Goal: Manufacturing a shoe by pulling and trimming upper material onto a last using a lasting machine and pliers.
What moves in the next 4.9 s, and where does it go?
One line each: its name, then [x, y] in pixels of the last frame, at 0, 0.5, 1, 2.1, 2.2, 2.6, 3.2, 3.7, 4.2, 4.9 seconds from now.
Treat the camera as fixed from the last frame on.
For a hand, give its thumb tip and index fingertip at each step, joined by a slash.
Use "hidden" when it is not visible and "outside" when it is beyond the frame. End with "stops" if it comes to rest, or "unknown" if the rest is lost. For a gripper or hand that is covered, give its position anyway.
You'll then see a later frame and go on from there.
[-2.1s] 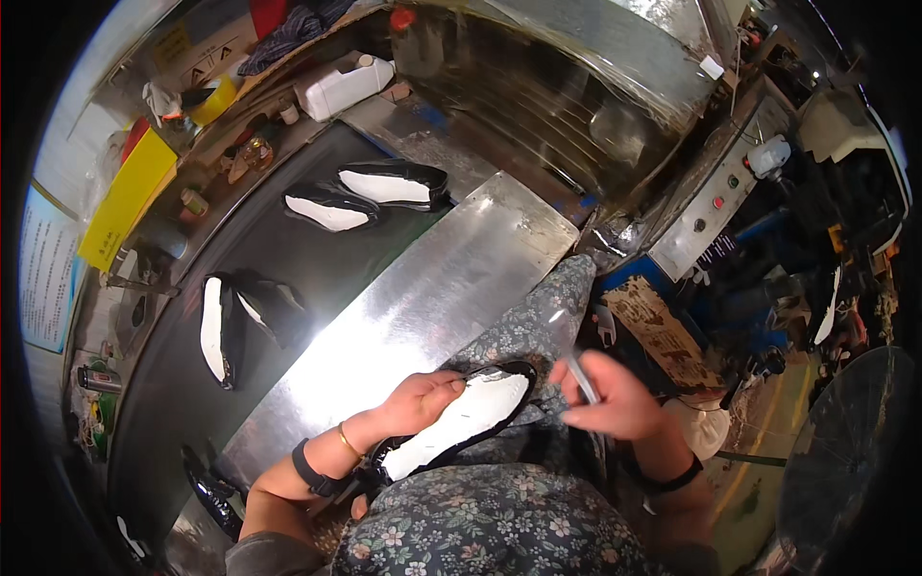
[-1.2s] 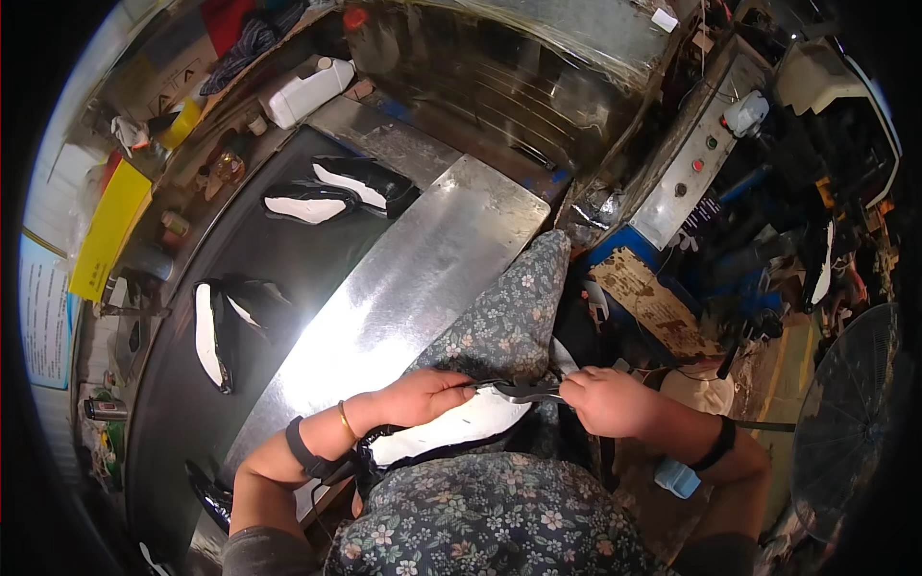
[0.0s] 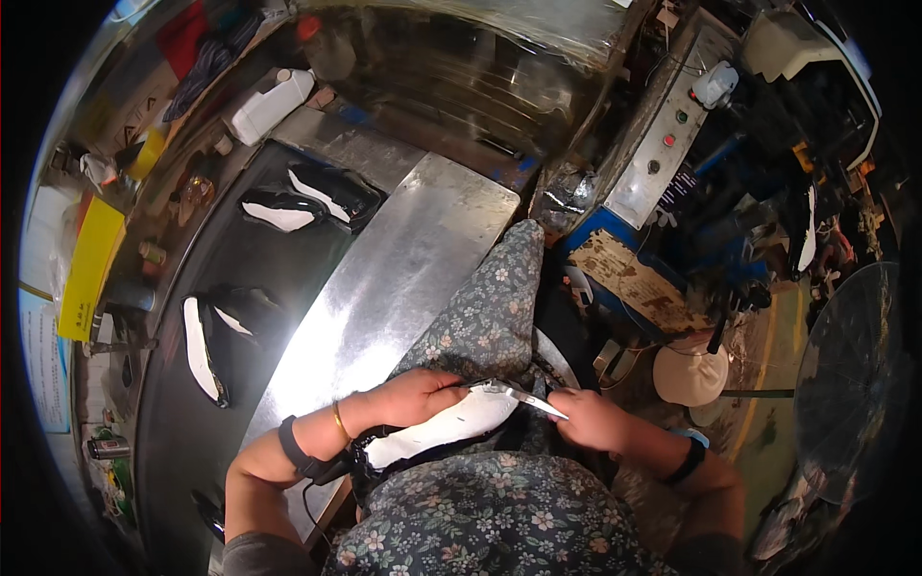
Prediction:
black glossy shoe on a last with white insole: [444, 423] [444, 423] [443, 422] [335, 339] [333, 351] [350, 334] stops
metal lasting pliers: [530, 400] [525, 398] [529, 401] [424, 250] stops
black glossy shoe on a last with white insole: [804, 232] [804, 232] [804, 232] [804, 232] [804, 232] [813, 221] [449, 313] [487, 345] [489, 359] [786, 235]
left hand: [464, 395]/[460, 393] [466, 392]/[459, 392] [459, 392]/[457, 392] [363, 375]/[329, 330] [375, 380]/[362, 346] [418, 397]/[426, 376] [392, 254]/[454, 260] [453, 259]/[499, 266] [470, 282]/[492, 289] unknown
right hand: [559, 420]/[557, 413] [556, 428]/[548, 412] [546, 434]/[542, 430] [531, 270]/[532, 237] [670, 235]/[666, 220] [794, 250]/[817, 229] [510, 380]/[528, 299] [483, 326]/[495, 278] [486, 317]/[484, 290] [768, 293]/[792, 253]

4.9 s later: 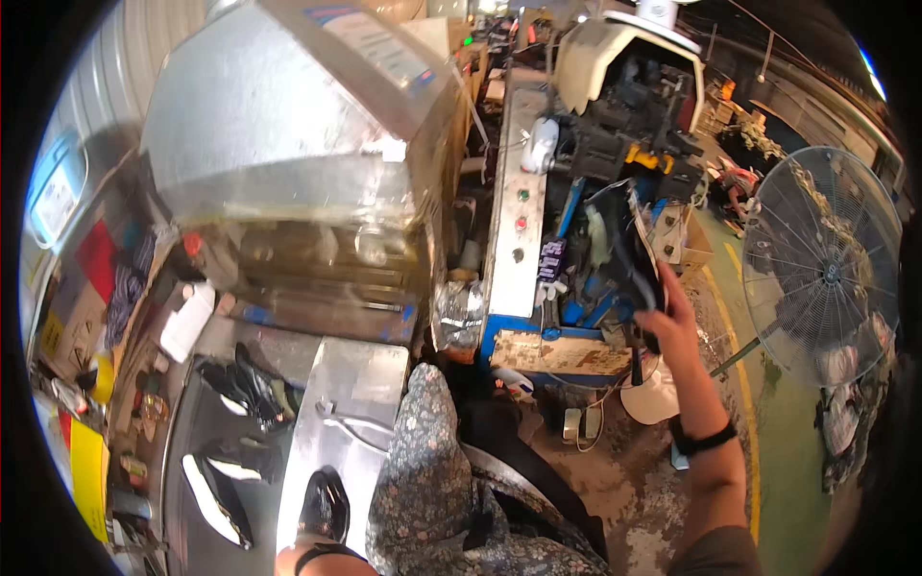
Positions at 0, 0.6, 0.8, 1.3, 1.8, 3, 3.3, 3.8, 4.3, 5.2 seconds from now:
black glossy shoe on a last with white insole: [637, 259] [660, 209] [651, 214] [651, 196] [652, 181] stops
silver foil sheet: [458, 311] [458, 311] [458, 311] [458, 311] [459, 307] [524, 380] [519, 329] [560, 315] [563, 320] [565, 313]
right hand: [644, 319]/[655, 265] [669, 254]/[668, 216] [633, 259]/[651, 222] [649, 227]/[665, 195] [427, 340]/[448, 321] [588, 377]/[566, 367] [568, 352]/[558, 340] [573, 336]/[579, 322] [551, 320]/[564, 321] [567, 293]/[568, 294]

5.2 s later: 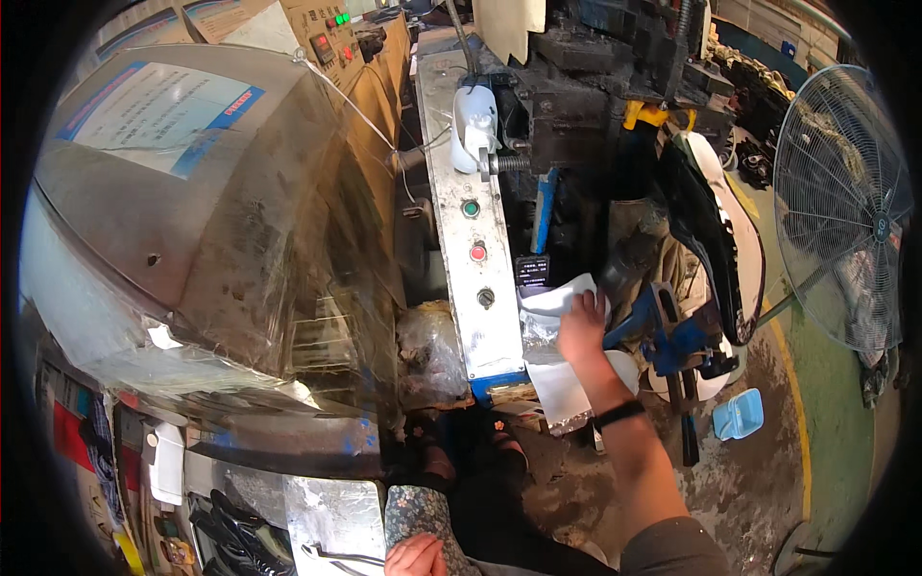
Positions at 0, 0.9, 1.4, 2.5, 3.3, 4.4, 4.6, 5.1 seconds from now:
black glossy shoe on a last with white insole: [717, 230] [717, 230] [717, 230] [717, 230] outside outside outside outside
silver foil sheet: [569, 350] [565, 312] [579, 309] [568, 338] stops
left hand: [437, 552]/[438, 544] [434, 554]/[435, 546] [437, 552]/[438, 543] [441, 546]/[440, 542] outside/[320, 568] outside/[388, 554] outside/[407, 566] outside/[411, 551]
right hand: [565, 317]/[568, 316] [562, 334]/[568, 333] [569, 343]/[584, 323] [675, 358]/[710, 304] outside outside/[437, 575] [469, 560]/[459, 559] outside/[462, 559]

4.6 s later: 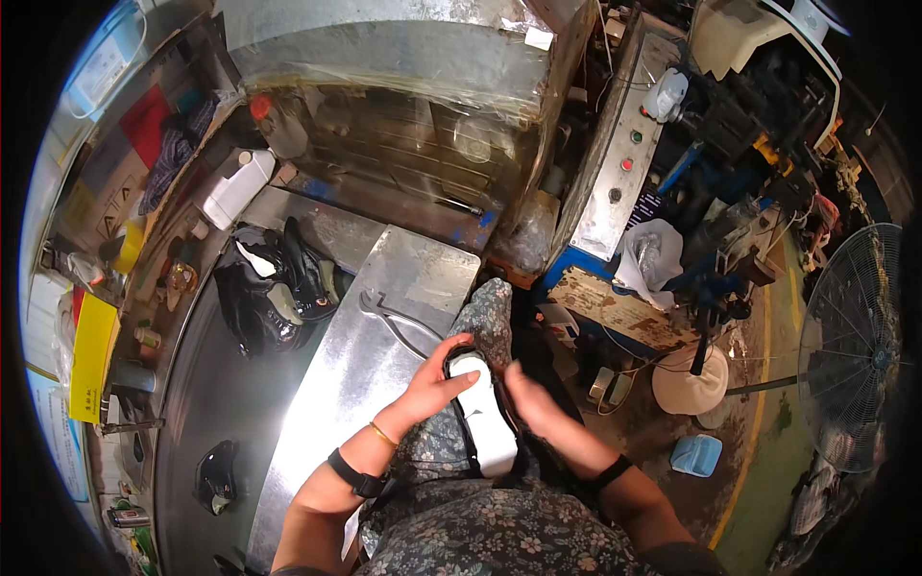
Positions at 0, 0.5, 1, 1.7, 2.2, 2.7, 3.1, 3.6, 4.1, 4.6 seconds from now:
black glossy shoe on a last with white insole: [483, 413] [489, 414] [453, 412] [465, 421] [464, 425] [465, 419] [453, 427] [513, 364] [782, 208] [770, 219]
left hand: [477, 377]/[470, 338] [478, 373]/[473, 332] [434, 374]/[427, 385] [436, 334]/[471, 341] [462, 364]/[473, 352] [462, 367]/[468, 348] [448, 382]/[439, 348] [432, 405]/[426, 374] [463, 423]/[468, 420] [461, 414]/[468, 413]
right hand: [513, 366]/[494, 371] [491, 386]/[499, 370] [462, 385]/[485, 356] [497, 375]/[488, 363] [468, 361]/[457, 355] [474, 359]/[458, 345] [460, 384]/[454, 354] [546, 416]/[549, 356] [769, 233]/[784, 208] [712, 262]/[739, 227]

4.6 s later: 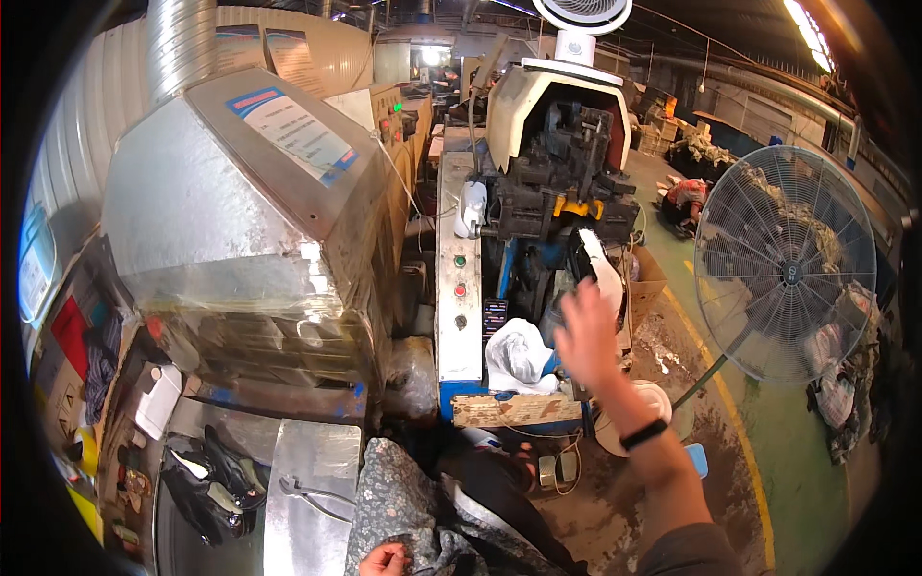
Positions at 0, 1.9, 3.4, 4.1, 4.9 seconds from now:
silver foil sheet: [519, 356] [420, 467] hidden hidden hidden
left hand: [400, 551]/[406, 549] [386, 575]/[352, 543] outside outside outside
right hand: [560, 342]/[568, 301] [400, 439]/[396, 426] [361, 488]/[357, 480] [313, 514]/[304, 501] [372, 508]/[361, 495]

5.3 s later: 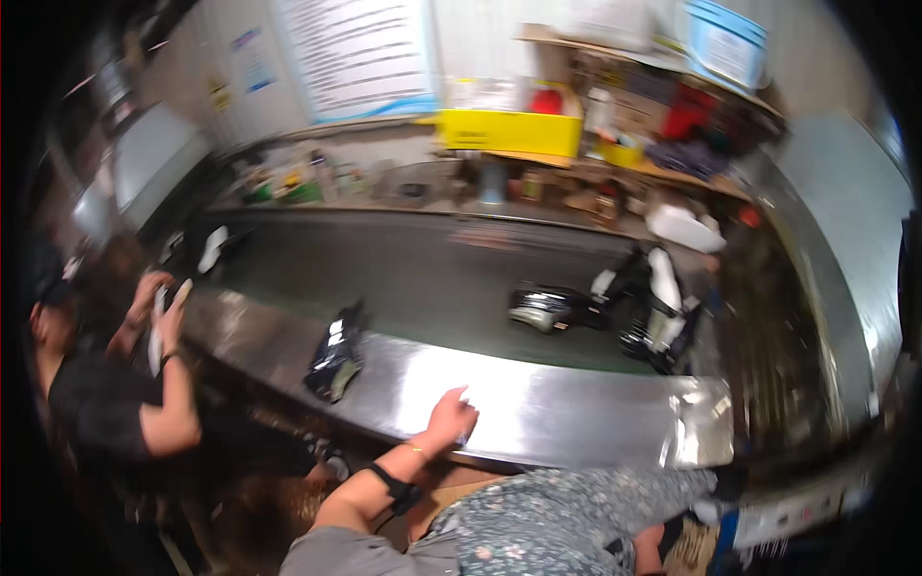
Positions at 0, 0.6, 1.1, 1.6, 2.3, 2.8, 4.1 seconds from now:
left hand: [467, 411]/[462, 393] [571, 419]/[584, 400] [492, 427]/[483, 400] [492, 426]/[483, 398] [587, 510]/[624, 501] [578, 489]/[607, 486] [614, 499]/[634, 492]
right hand: [636, 514]/[648, 504] [640, 529]/[642, 525] [634, 520]/[641, 522] [629, 494]/[634, 489] [699, 562]/[705, 563] [729, 563]/[736, 568] unknown

